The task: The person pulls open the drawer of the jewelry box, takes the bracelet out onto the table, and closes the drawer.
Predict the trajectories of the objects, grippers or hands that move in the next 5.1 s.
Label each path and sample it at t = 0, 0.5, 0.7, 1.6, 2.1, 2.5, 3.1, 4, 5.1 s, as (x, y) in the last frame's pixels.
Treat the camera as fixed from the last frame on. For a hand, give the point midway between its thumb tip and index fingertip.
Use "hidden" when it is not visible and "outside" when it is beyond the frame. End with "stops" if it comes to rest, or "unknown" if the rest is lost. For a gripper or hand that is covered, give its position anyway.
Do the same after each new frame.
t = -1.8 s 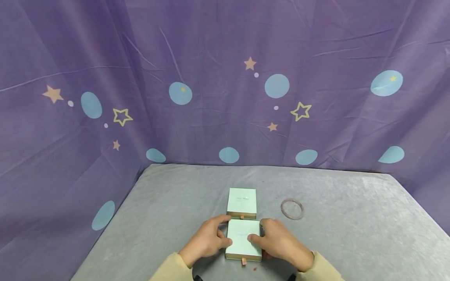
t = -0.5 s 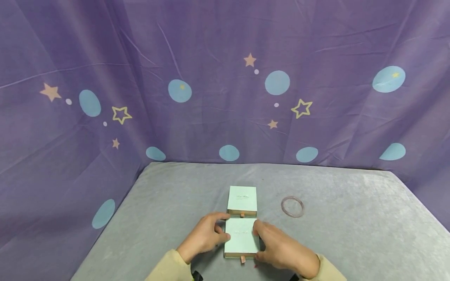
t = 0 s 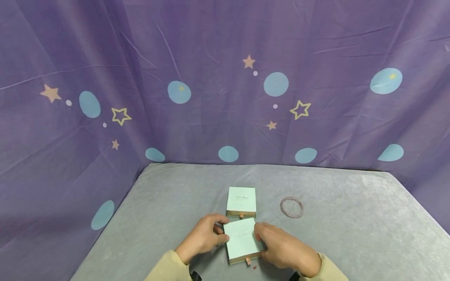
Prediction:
left hand: (225, 231) (224, 234) (224, 234) (222, 236) (222, 239) (221, 242) (222, 243) stops
right hand: (256, 250) (259, 245) (261, 245) (251, 242) (248, 241) (247, 240) (245, 236) stops

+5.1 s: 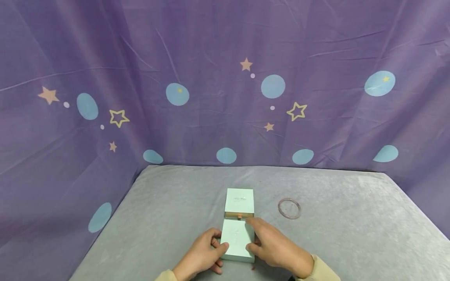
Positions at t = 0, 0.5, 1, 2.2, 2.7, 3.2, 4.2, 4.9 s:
right hand: (241, 234) (249, 231) (251, 242) (251, 239) (252, 238) (252, 239) (255, 239) (258, 239)

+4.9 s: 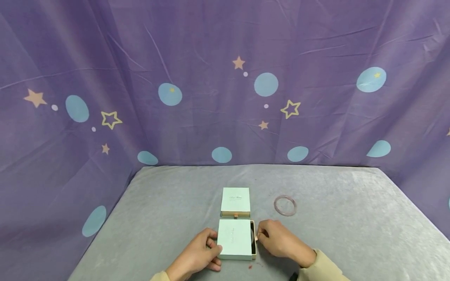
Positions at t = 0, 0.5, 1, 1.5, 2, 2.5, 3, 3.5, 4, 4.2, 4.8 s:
right hand: (254, 238) (255, 238) (259, 237) (262, 238) (264, 239) (268, 238) (270, 239) (272, 240) stops

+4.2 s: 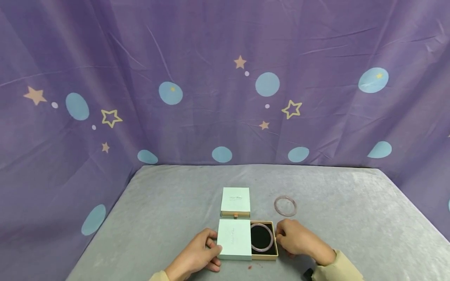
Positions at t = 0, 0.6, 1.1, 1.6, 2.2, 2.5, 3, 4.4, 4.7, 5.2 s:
right hand: (274, 241) (276, 241) (277, 241) (274, 230) (258, 230) (253, 236) (249, 239) stops

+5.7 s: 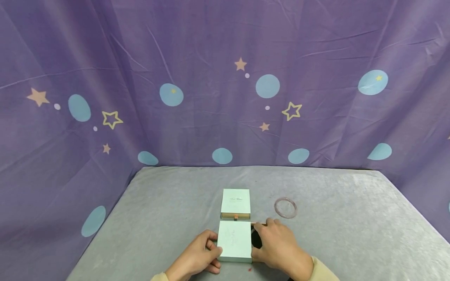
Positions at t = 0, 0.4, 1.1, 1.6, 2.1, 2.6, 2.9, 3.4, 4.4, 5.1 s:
translucent pink bangle bracelet: (261, 238) (261, 238) (263, 238) (267, 236) (273, 233) (279, 231) (284, 229) (288, 229) (292, 232) (291, 236)
right hand: (246, 238) (249, 239) (253, 238) (258, 236) (265, 231) (270, 229) (275, 229) (278, 230) (283, 236) (282, 242)

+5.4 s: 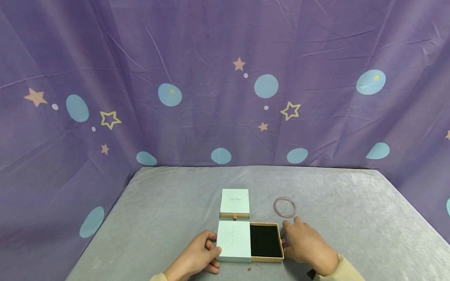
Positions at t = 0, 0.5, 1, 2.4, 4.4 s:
right hand: (281, 242) (282, 244) (282, 243) (276, 243) (263, 241)

